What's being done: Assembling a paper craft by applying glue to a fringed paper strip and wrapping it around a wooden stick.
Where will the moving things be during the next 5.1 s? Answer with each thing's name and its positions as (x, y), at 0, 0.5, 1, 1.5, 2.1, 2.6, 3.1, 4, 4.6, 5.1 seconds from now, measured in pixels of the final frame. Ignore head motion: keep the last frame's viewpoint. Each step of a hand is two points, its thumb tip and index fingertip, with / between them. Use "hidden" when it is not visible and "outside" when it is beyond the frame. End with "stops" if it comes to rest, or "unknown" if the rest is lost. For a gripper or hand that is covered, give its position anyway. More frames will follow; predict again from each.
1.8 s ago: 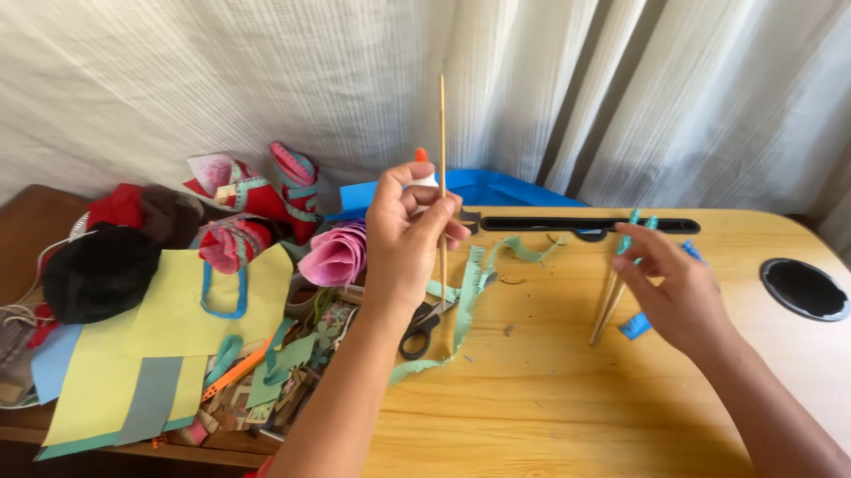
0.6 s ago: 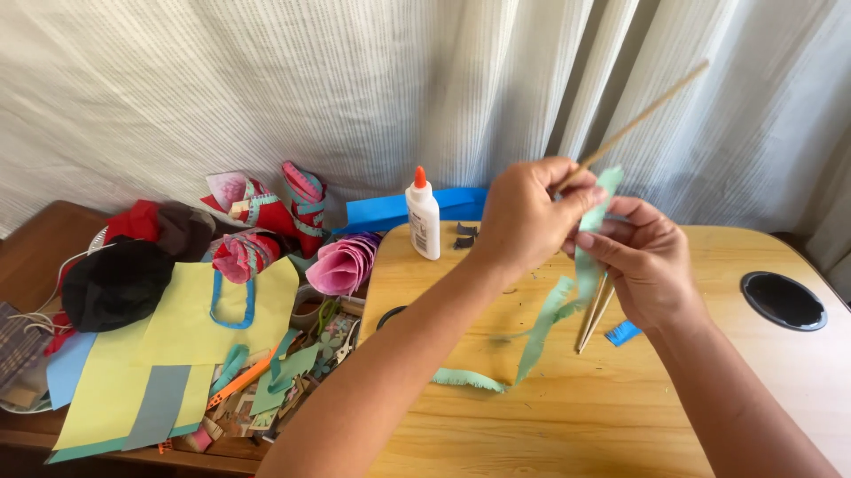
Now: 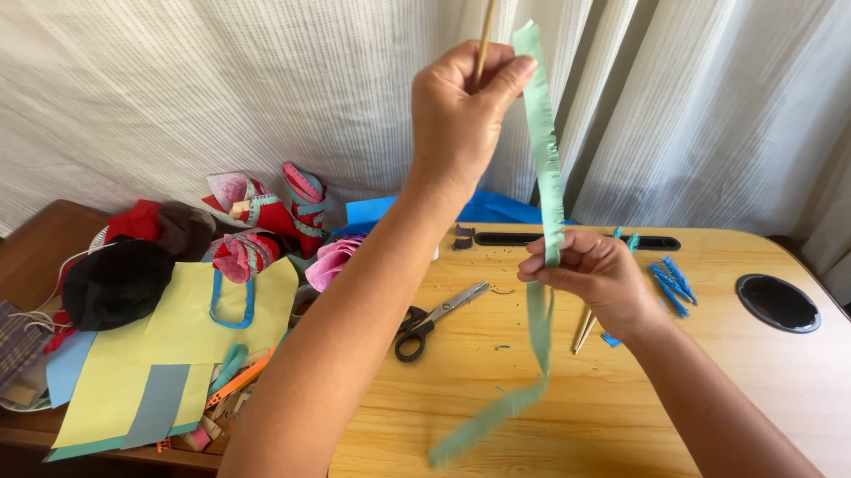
wooden stick: (480, 66) (432, 106) (513, 171) (481, 178) (547, 248) (541, 253) (506, 236) (552, 241) (595, 297) (619, 307)
green fringed paper strip: (553, 232) (556, 249) (562, 305) (605, 250) (662, 262) (678, 254) (682, 244) (666, 302) (705, 277) (735, 264)
green fringed paper strip: (521, 397) (533, 383) stops
left hand: (531, 62)/(524, 72) (478, 113)/(471, 117) (554, 192)/(547, 188) (512, 176)/(516, 174) (570, 300)/(569, 285) (560, 308)/(559, 292) (531, 269)/(537, 257) (559, 259)/(556, 276) (586, 317)/(586, 322) (392, 179)/(394, 180)
right hand: (539, 275)/(531, 252) (609, 316)/(564, 289) (577, 322)/(526, 303) (577, 304)/(573, 297) (608, 263)/(608, 260) (633, 255)/(634, 252) (663, 248)/(661, 245) (598, 272)/(580, 262) (641, 256)/(627, 244) (670, 243)/(670, 230)

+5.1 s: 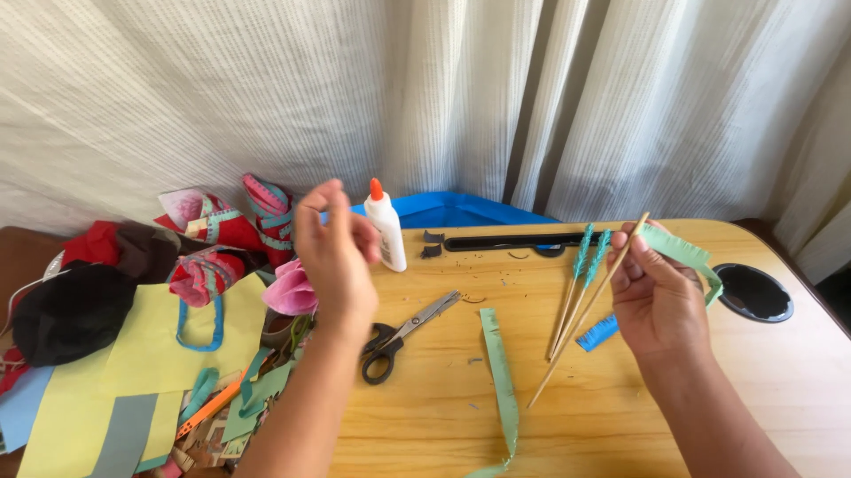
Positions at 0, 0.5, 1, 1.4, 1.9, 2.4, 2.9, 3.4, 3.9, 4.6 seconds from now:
wooden stick: (588, 309) (560, 361) (604, 320) (577, 344) (542, 379) (539, 386) (547, 397) (549, 398) (550, 398) (545, 392)
green fringed paper strip: (698, 263) (627, 265) (723, 233) (680, 251) (606, 272) (591, 277) (593, 282) stops
white glue bottle with orange cap: (386, 231) (395, 228) (391, 244) (424, 217) (473, 195) (466, 217) (477, 223) (478, 224) (479, 224) (461, 213)
left hand: (338, 193)/(341, 193) (344, 188)/(381, 205) (372, 195)/(385, 223) (414, 219)/(403, 185) (497, 227)/(466, 182) (485, 246)/(460, 206) (497, 256)/(473, 214) (500, 259)/(473, 213) (501, 260)/(476, 213) (482, 245)/(455, 201)
right hand: (635, 241)/(635, 228) (563, 272)/(559, 248) (642, 238)/(650, 206) (599, 256)/(599, 229) (544, 300)/(538, 267) (533, 315)/(526, 284) stops

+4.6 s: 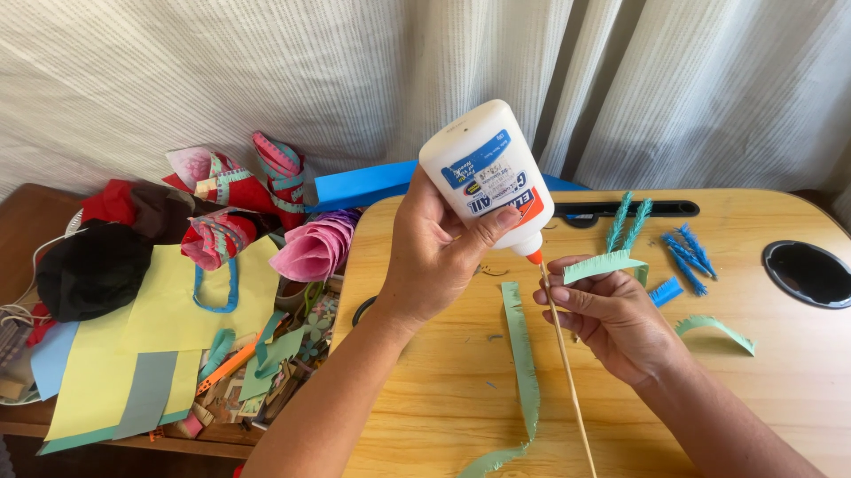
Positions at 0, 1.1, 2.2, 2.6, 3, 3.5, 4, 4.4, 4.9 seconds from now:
wooden stick: (569, 374) (565, 370) (557, 379) (562, 381) (561, 381) (557, 373) (552, 371) (552, 370) (543, 364)
green fringed paper strip: (628, 262) (628, 260) (626, 259) (618, 249) (620, 252) (612, 250) (609, 250) (610, 250) (625, 247)
white glue bottle with orange cap: (488, 178) (425, 166) (518, 198) (550, 233) (560, 246) (451, 138) (403, 175) (418, 206) (418, 206)
left hand: (513, 215)/(482, 163) (430, 164)/(404, 152) (542, 233)/(512, 185) (568, 276)/(551, 220) (572, 289)/(557, 233) (438, 179)/(434, 120) (396, 198)/(414, 206) (431, 213)/(453, 220) (569, 358)/(547, 375)

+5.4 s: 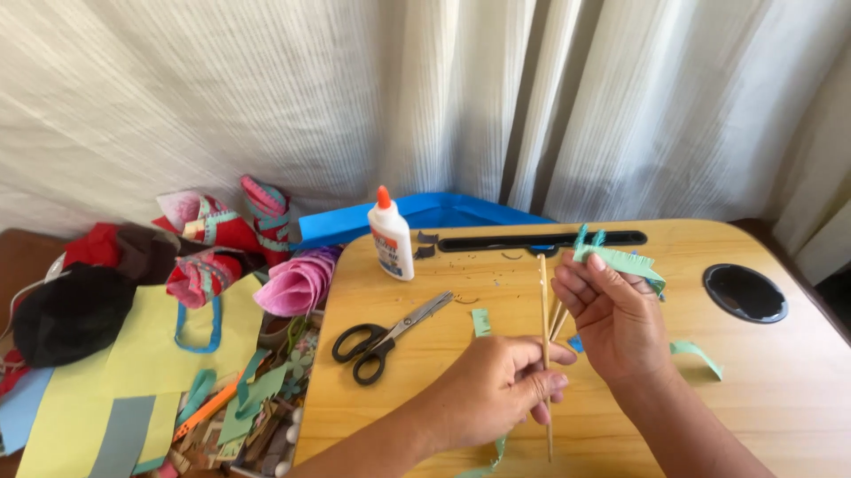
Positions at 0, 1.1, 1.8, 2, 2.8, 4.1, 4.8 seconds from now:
wooden stick: (547, 358) (561, 357) (560, 359) (566, 364) (557, 330) (513, 293) (511, 294)
green fringed paper strip: (644, 268) (665, 298) (688, 296) (707, 293) (695, 241) (612, 236) (612, 250)
left hand: (563, 376)/(572, 365) (564, 391)/(578, 364) (562, 389)/(576, 364) (566, 392)/(580, 373) (566, 342)/(576, 336) (517, 312)/(524, 308) (517, 312)/(524, 306)
right hand: (591, 262)/(579, 261) (608, 290)/(597, 272) (616, 310)/(614, 263) (644, 297)/(625, 236) (610, 241)/(602, 201) (546, 222)/(541, 197) (546, 231)/(541, 192)

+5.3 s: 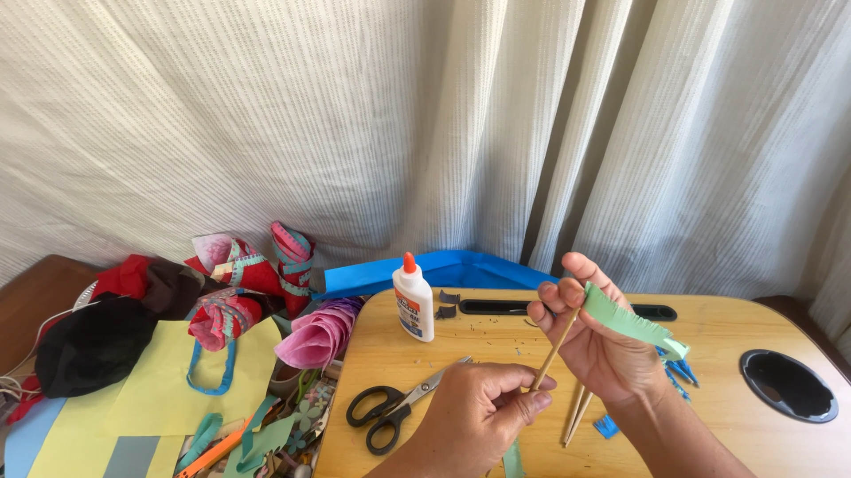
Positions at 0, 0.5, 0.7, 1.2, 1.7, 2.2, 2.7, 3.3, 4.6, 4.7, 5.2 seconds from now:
wooden stick: (540, 377) (546, 385) (545, 385) (538, 377) (519, 344) (570, 327) (569, 313) (520, 370) (512, 359) stops
green fringed paper strip: (654, 335) (661, 330) (663, 328) (658, 325) (630, 402) (613, 418) (493, 365) (611, 413) (558, 404) (551, 402) (564, 407)
left hand: (547, 397)/(552, 391) (541, 399)/(553, 407) (550, 400)/(543, 420) (542, 393)/(539, 403) (532, 386)/(533, 372) (555, 448)/(560, 350) (515, 424)/(523, 390) (517, 441)/(519, 433) (505, 368)/(513, 368) stops
right hand: (587, 310)/(570, 261) (589, 312)/(572, 256) (592, 311)/(575, 254) (585, 304)/(570, 239) (582, 305)/(614, 225) (624, 289)/(701, 245) (605, 289)/(700, 212) (600, 326)/(594, 231) (552, 336)/(547, 244) (550, 331)/(551, 240) (561, 341)/(552, 233)

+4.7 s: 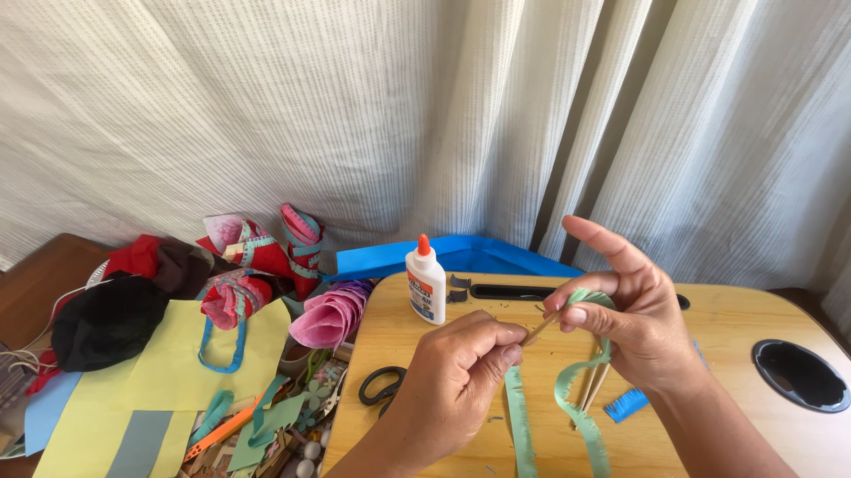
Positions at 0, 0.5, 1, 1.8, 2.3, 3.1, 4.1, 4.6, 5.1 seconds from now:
wooden stick: (527, 340) (522, 341) (507, 344) (511, 331) (511, 334) (518, 344) hidden hidden hidden
green fringed paper strip: (565, 382) (579, 387) (578, 392) (554, 390) (566, 398) (569, 399) (578, 385) (599, 404) (622, 403)
left hand: (519, 346)/(530, 344) (519, 348)/(525, 342) (510, 344)/(522, 344) (511, 338)/(517, 334) (512, 340)/(517, 336) (516, 354)/(540, 304) (493, 338)/(524, 297) (516, 350)/(548, 321) (516, 350)/(550, 324)
right hand: (567, 313)/(569, 223) (579, 322)/(571, 215) (565, 316)/(572, 211) (558, 311)/(545, 269) (564, 313)/(551, 304) (561, 313)/(553, 299) (588, 308)/(551, 236) (578, 322)/(587, 209) (578, 320)/(578, 217)

